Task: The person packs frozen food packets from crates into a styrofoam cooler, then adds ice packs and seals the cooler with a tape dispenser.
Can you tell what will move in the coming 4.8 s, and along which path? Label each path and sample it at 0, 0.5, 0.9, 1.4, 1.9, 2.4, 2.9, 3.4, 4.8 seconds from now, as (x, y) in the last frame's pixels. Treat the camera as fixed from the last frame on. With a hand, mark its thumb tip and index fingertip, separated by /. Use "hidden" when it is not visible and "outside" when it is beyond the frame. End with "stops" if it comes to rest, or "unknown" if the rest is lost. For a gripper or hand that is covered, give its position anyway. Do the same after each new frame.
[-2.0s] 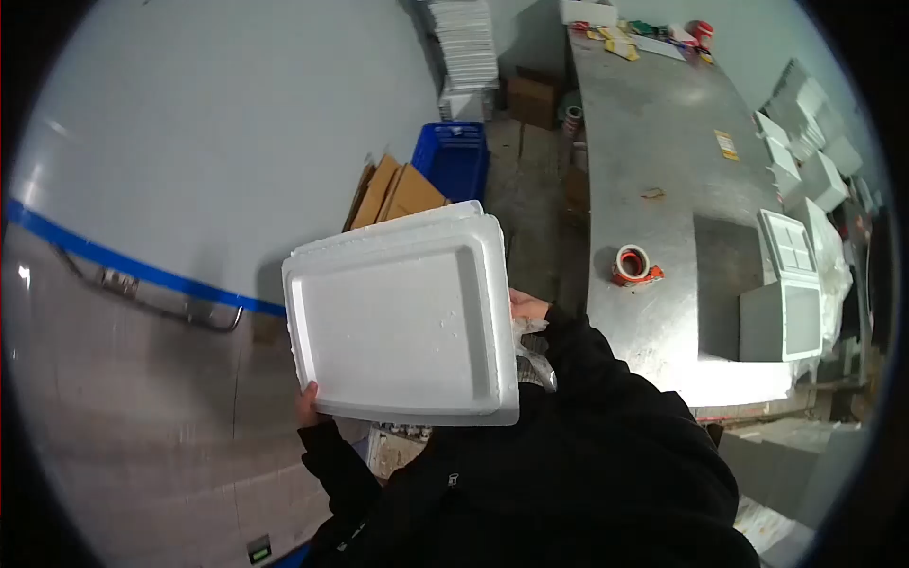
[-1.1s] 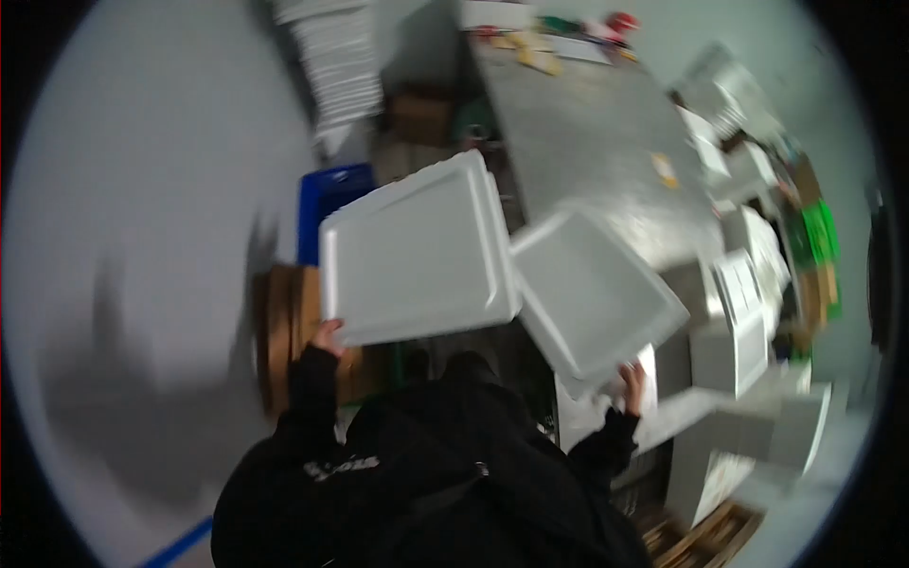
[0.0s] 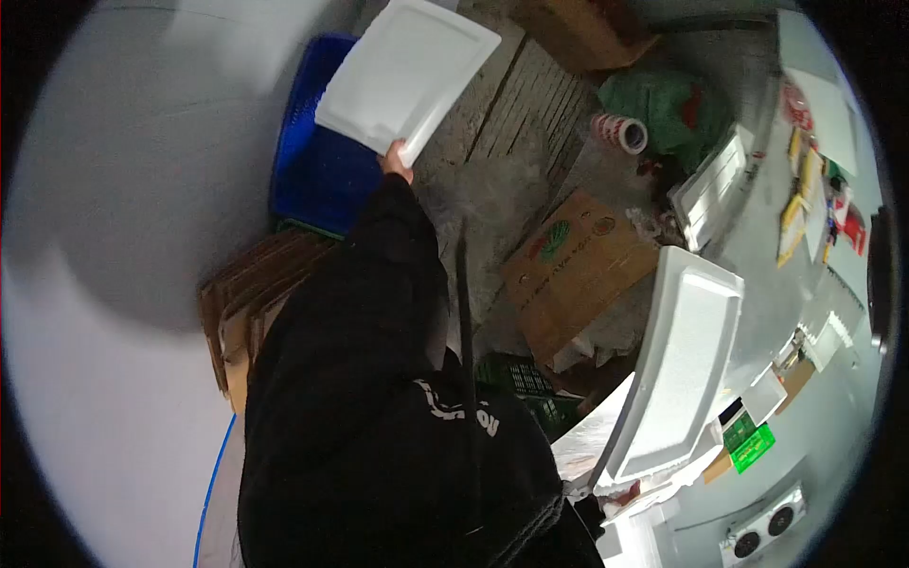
white foam lid: (405, 78) (408, 74) (577, 141) hidden hidden hidden hidden hidden hidden
white foam lid: (679, 366) (659, 388) (622, 384) (572, 432) (641, 440) (620, 457) (728, 519) (747, 478) (731, 388)
crumpled clear plastic: (576, 489) (550, 503) (529, 514) (432, 524) (409, 531) (454, 515) (536, 460) hidden hidden
white styrofoam cooler: (616, 521) (616, 521) (616, 521) (616, 521) (616, 521) (616, 521) (616, 521) (616, 521) (688, 493)
left hand: (399, 142)/(389, 143) (395, 144)/(391, 156) (612, 194)/(606, 252) (633, 405)/(636, 393) (660, 427)/(657, 412) (602, 453)/(610, 438) (700, 518)/(715, 497) (697, 491)/(712, 461) (735, 391)/(732, 377)
right hand: (634, 478)/(639, 467) (603, 491)/(608, 481) (560, 502)/(570, 480) (427, 543)/(448, 530) (418, 539)/(415, 535) (451, 522)/(456, 513) (534, 463)/(540, 462) (615, 448)/(615, 442) (700, 518)/(703, 515)

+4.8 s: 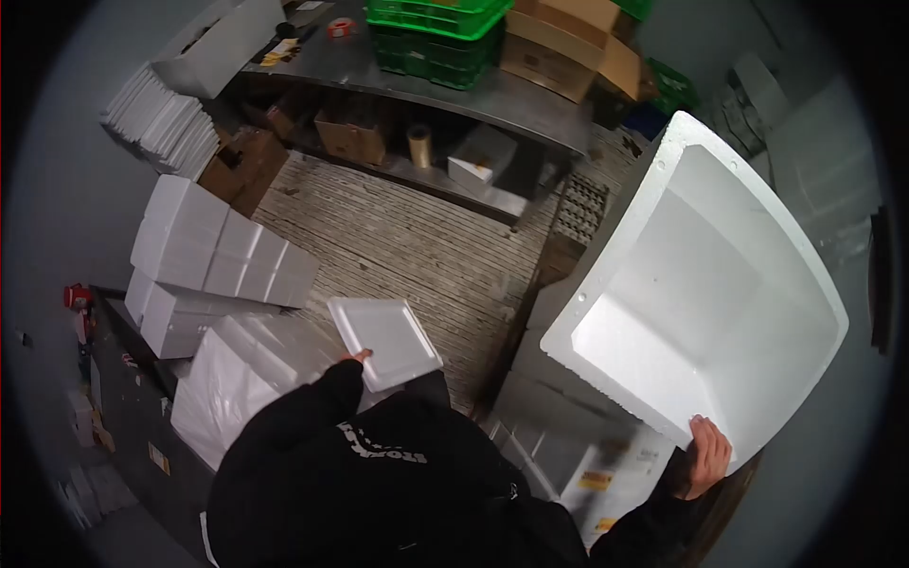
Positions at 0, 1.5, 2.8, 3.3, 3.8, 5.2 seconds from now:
white foam lid: (385, 341) (165, 45) (348, 8) stops
white styrofoam cooler: (693, 291) (313, 27) (331, 12) stops
left hand: (373, 351)/(361, 357) (174, 89)/(166, 94) (324, 22)/(335, 14) outside outside outside
right hand: (699, 437)/(696, 423) (326, 45)/(326, 38) (311, 13)/(318, 4) outside outside outside

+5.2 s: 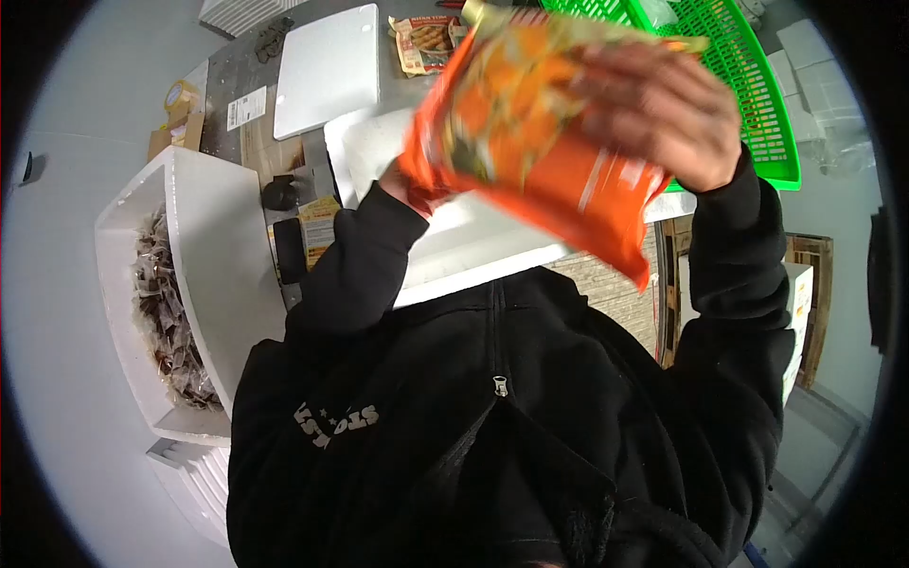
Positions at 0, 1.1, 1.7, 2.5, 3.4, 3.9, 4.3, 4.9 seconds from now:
orange food packet: (547, 128) (510, 168) hidden hidden hidden hidden hidden hidden
orange food packet: (447, 142) (396, 164) (503, 172) (522, 157) (522, 157) hidden hidden hidden
orange food packet: (718, 121) (718, 121) (713, 119) (744, 46) (516, 178) (509, 176) stops
purple food packet: hidden hidden (648, 106) hidden (703, 133) (683, 107) (689, 96) (768, 0)
purple food packet: hidden hidden hidden hidden (643, 101) (643, 101) (680, 119) (796, 148)
left hand: (418, 125)/(468, 110) (382, 201)/(362, 163) (495, 219)/(475, 212) (568, 103)/(561, 91) (504, 176)/(495, 176) (390, 191)/(380, 173) (429, 217)/(422, 198) (516, 55)/(608, 114)
right hand: (614, 127)/(595, 99) (649, 144)/(632, 131) (709, 117)/(717, 102) (775, 40)/(769, 14) (693, 124)/(677, 100) (695, 88)/(690, 72) (677, 70)/(671, 61) unknown

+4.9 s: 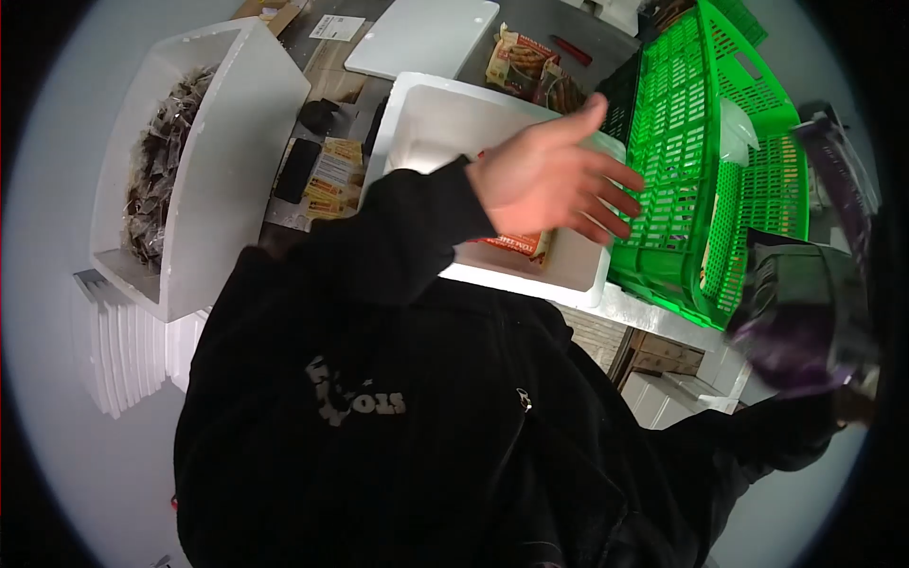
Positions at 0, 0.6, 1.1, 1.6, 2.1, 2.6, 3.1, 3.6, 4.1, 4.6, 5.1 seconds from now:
purple food packet: (838, 177) (425, 149) (448, 196) hidden hidden hidden hidden hidden hidden hidden hidden
purple food packet: (795, 312) (617, 316) (547, 179) (460, 194) (440, 183) (442, 199) (442, 199) (442, 199) (442, 199) hidden hidden
purple food packet: hidden hidden (708, 238) (708, 238) (708, 227) (702, 240) (725, 254) (754, 275) (791, 306) (448, 235) (454, 191)
clear ice pack: hidden hidden hidden hidden hidden hidden hidden hidden (803, 202) (424, 128) (351, 102)
left hand: (593, 99)/(643, 193) (424, 134)/(432, 125) (441, 99)/(454, 116) (458, 167)/(446, 128) (448, 236)/(472, 213) (494, 188)/(509, 166) (378, 181)/(392, 160) (323, 166)/(337, 148) (402, 154)/(426, 134) (405, 118)/(445, 108) (347, 106)/(355, 79)
right hand: (849, 337)/(867, 322) (689, 284)/(703, 272) (608, 184)/(615, 200) (757, 181)/(759, 193) (700, 203)/(693, 199) (826, 195)/(819, 191) (665, 201)/(678, 193) (700, 222)/(708, 234) (841, 259)/(840, 249) (489, 150)/(483, 166) (455, 166)/(486, 181)

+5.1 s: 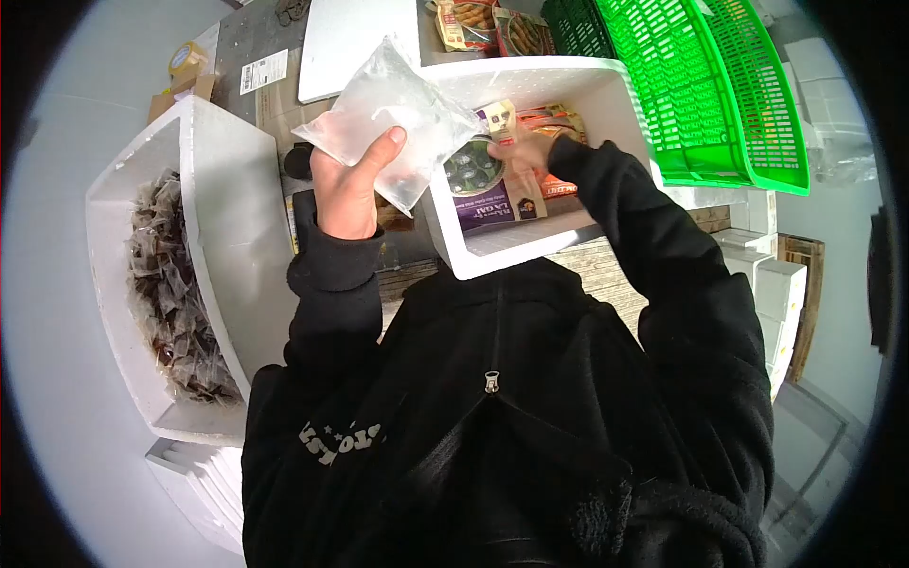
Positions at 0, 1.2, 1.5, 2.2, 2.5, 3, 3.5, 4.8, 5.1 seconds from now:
bright green plastic crate: (703, 88) (785, 125) (694, 66) (694, 66) (694, 66) (694, 66) (694, 66) (701, 111) (696, 100)
purple food packet: (487, 168) (472, 163) (472, 163) (472, 163) (462, 160) (468, 170) (484, 180) (541, 161) (541, 161)
clear ice pack: (391, 125) hidden hidden (551, 205) stops
clear ice pack: hidden (692, 134) (692, 134) (757, 101) (755, 139) (574, 191) (508, 224) hidden (529, 210)
left hand: (400, 131)/(382, 99) (527, 211)/(534, 196) (580, 207)/(572, 190) (479, 174)/(472, 161) (510, 190)/(523, 163) (490, 156)/(496, 121) (512, 171)/(502, 157) unknown
right hand: (486, 144)/(509, 144) (819, 184)/(819, 141) (695, 146)/(660, 84) (768, 95)/(748, 85) (767, 165)/(774, 127) (563, 208)/(565, 171) (548, 217)/(538, 207) (798, 175)/(794, 166) (805, 189)/(796, 176)

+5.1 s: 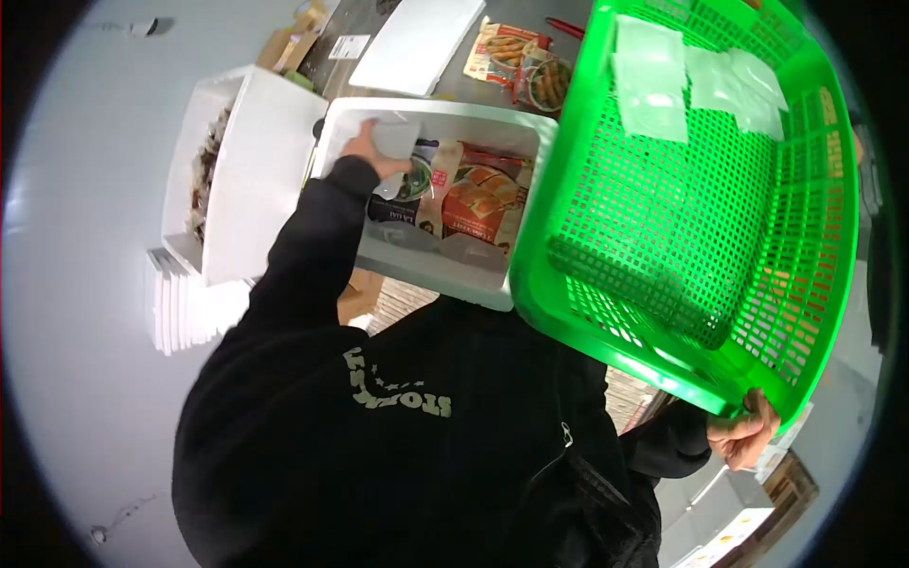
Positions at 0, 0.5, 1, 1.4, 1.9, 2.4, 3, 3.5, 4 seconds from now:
bright green plastic crate: (682, 206) (695, 198) (708, 217) (702, 209) (695, 209) (702, 199) (721, 194) (723, 198) (688, 202)
clear ice pack: (653, 111) (653, 111) (667, 119) (659, 154) (695, 190) (449, 177) hidden hidden (516, 171)
clear ice pack: (757, 78) (757, 78) (757, 78) (757, 78) (757, 78) (757, 78) (762, 75) (747, 63) (358, 34)
left hand: (407, 167)/(371, 120) (635, 2)/outside (654, 136)/(695, 95) (648, 174)/(705, 142) unknown
right hand: (762, 421)/(769, 392) (758, 418)/(761, 392) (744, 408)/(752, 392) (746, 404)/(754, 391) (761, 410)/(762, 389) (761, 405)/(764, 384) (736, 402)/(749, 396) (727, 416)/(742, 407) (747, 421)/(758, 393)

